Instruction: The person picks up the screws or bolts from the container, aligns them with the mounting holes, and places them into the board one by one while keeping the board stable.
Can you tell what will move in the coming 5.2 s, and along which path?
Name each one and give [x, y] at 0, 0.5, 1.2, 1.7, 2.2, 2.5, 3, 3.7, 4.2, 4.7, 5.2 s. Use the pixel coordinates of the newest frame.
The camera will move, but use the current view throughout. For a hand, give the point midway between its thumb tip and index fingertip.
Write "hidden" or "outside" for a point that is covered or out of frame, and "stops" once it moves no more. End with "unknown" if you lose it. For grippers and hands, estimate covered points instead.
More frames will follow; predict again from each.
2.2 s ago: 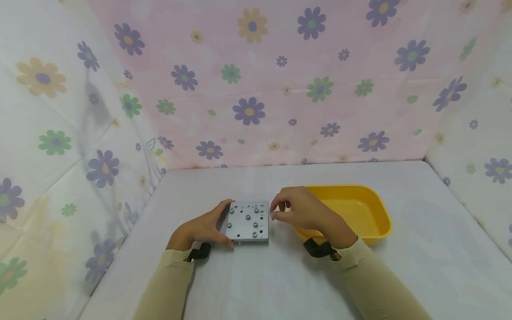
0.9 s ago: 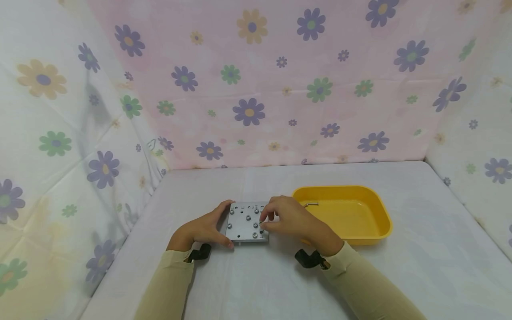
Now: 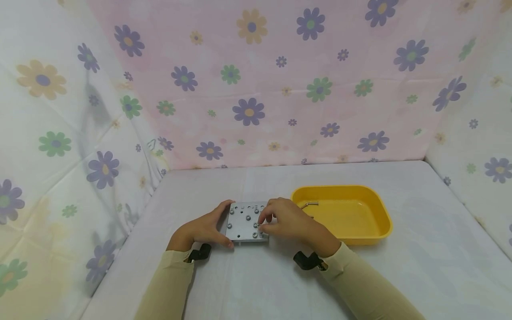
right hand: [254, 227] [254, 228] [255, 231] [256, 232] [256, 233] [257, 234] [256, 233] [259, 228] [265, 218] [273, 212] [281, 206]

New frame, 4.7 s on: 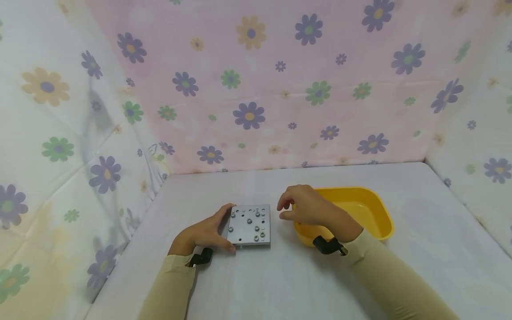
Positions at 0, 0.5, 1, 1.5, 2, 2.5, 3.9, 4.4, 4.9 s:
small silver screw: [311, 220] [311, 220] [311, 220] [311, 220] [311, 220] [311, 220] [308, 220] [307, 216] [306, 209]
right hand: [275, 215] [282, 209] [290, 205] [300, 204] [308, 207] [310, 214] [302, 220] [302, 217] [301, 209]

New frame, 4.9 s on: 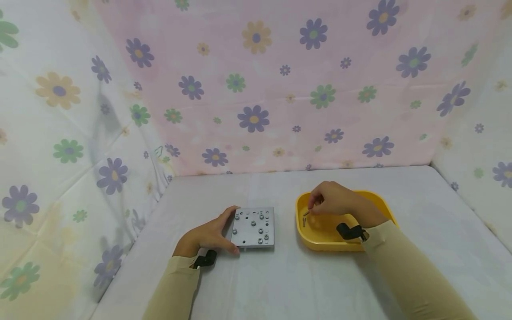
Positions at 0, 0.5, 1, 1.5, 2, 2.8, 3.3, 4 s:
small silver screw: [310, 212] [307, 207] [304, 205] [301, 204] [290, 205] [277, 214] [271, 220] [260, 228]
right hand: [305, 211] [303, 207] [299, 206] [295, 205] [285, 206] [273, 214] [266, 221] [256, 227]

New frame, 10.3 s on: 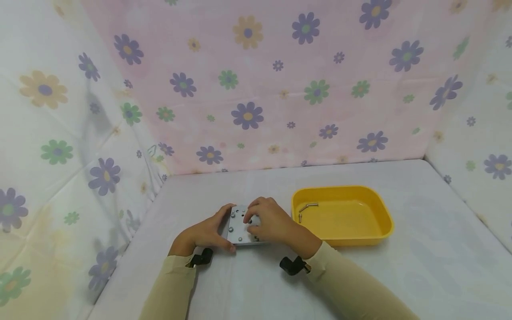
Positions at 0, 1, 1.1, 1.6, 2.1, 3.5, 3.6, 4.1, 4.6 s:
right hand: [241, 228] [263, 213] [266, 212] [276, 208] [286, 205] [314, 197] [315, 197] [316, 202] [315, 206]

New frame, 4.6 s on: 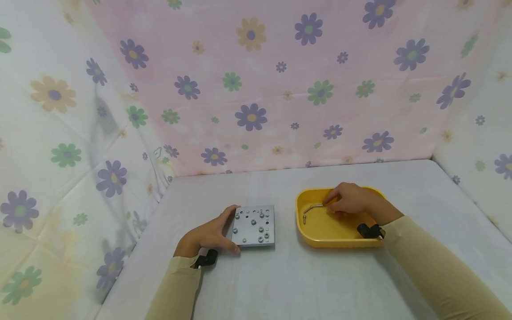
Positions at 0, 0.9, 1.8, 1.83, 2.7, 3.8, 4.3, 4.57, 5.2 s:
long silver screw: [318, 205] [315, 207] [315, 208] [315, 208] [313, 208] [313, 210] [311, 206] [310, 204] [304, 199]
right hand: [320, 208] [312, 209] [313, 209] [313, 210] [310, 210] [312, 210] [308, 204] [306, 202] [301, 195]

